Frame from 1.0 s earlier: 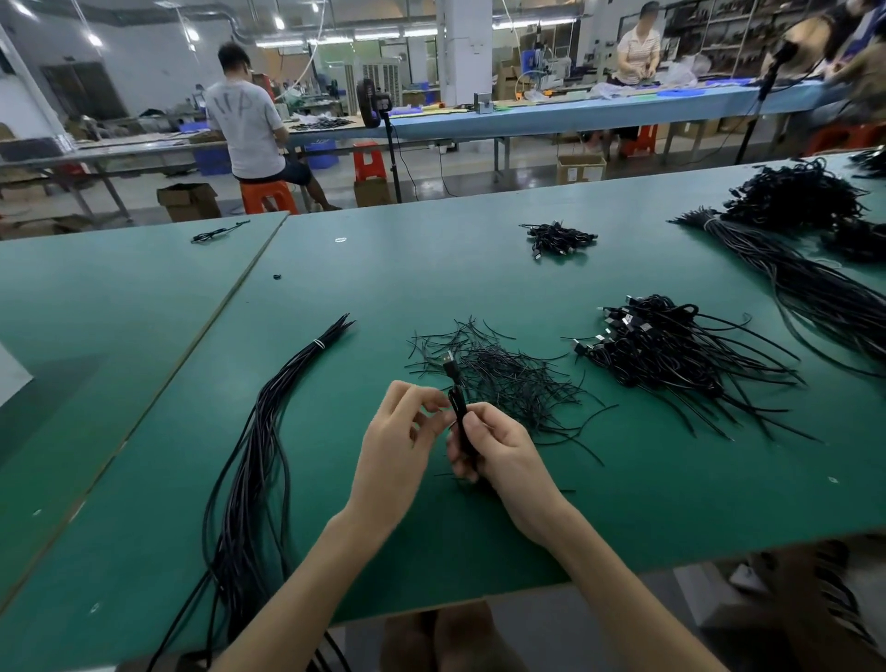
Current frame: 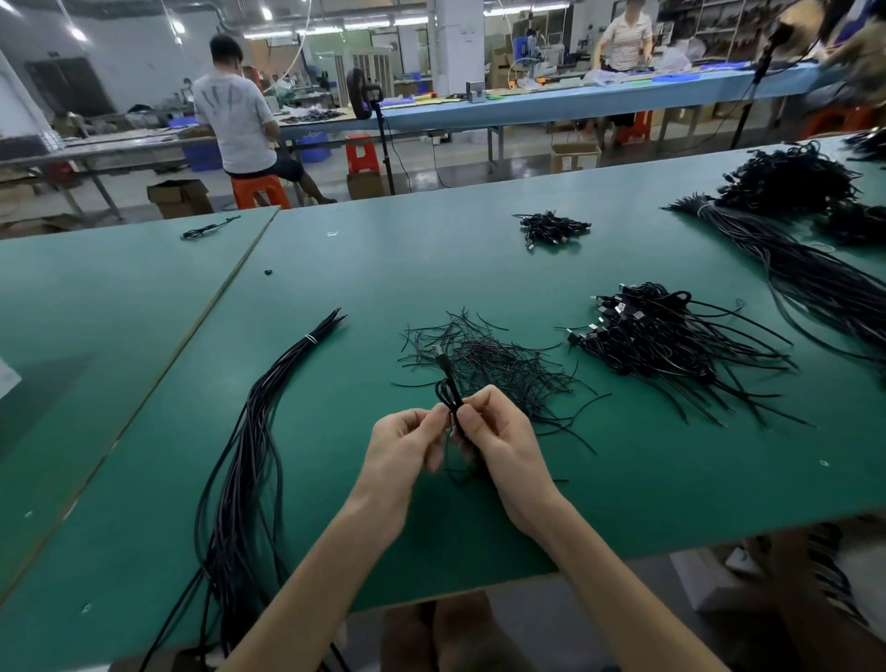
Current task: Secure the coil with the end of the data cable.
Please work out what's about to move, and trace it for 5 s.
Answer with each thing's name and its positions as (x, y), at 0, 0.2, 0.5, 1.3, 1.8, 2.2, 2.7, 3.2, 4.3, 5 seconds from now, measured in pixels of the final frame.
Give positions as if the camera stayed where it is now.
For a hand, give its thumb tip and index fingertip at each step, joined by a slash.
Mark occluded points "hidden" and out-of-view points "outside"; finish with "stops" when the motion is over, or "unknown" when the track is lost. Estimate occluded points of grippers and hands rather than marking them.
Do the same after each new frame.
left hand: (445, 406)/(447, 434) (445, 418)/(443, 427) (440, 412)/(431, 409) (448, 421)/(451, 429) (448, 422)/(440, 412) (447, 418)/(455, 431) (450, 425)/(436, 405) (448, 416)/(441, 424) (449, 414)/(434, 416) (445, 405)/(446, 433)

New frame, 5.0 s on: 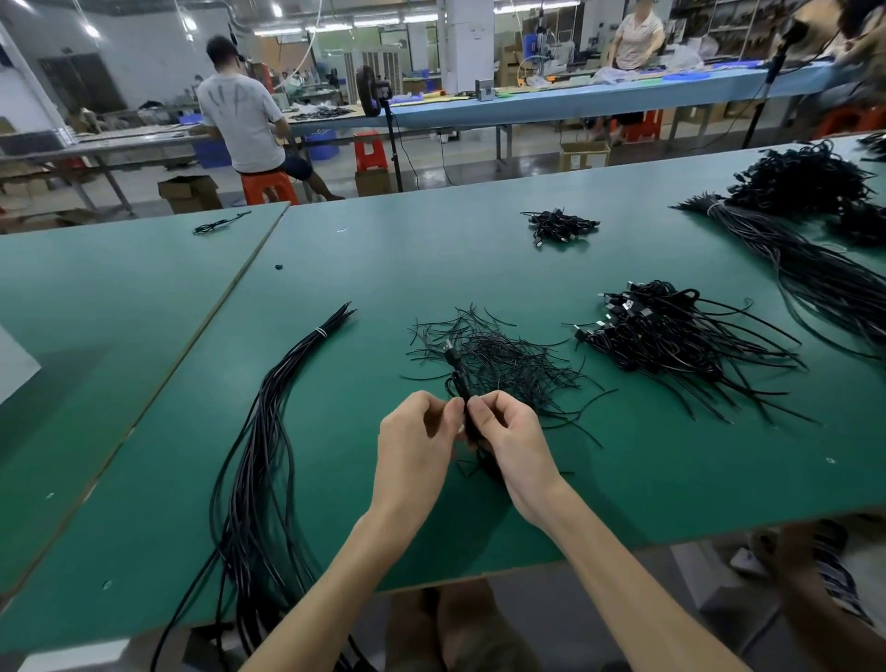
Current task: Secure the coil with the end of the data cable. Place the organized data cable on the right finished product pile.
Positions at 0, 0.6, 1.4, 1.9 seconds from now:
coiled black USB data cable: (464, 400) (467, 399) (441, 367) (574, 331)
left hand: (454, 397)/(455, 424) (456, 397)/(452, 422) (444, 364)/(453, 366) (583, 315)/(570, 335)
right hand: (471, 401)/(464, 417) (468, 401)/(468, 418) (487, 380)/(450, 400) (475, 412)/(476, 443)

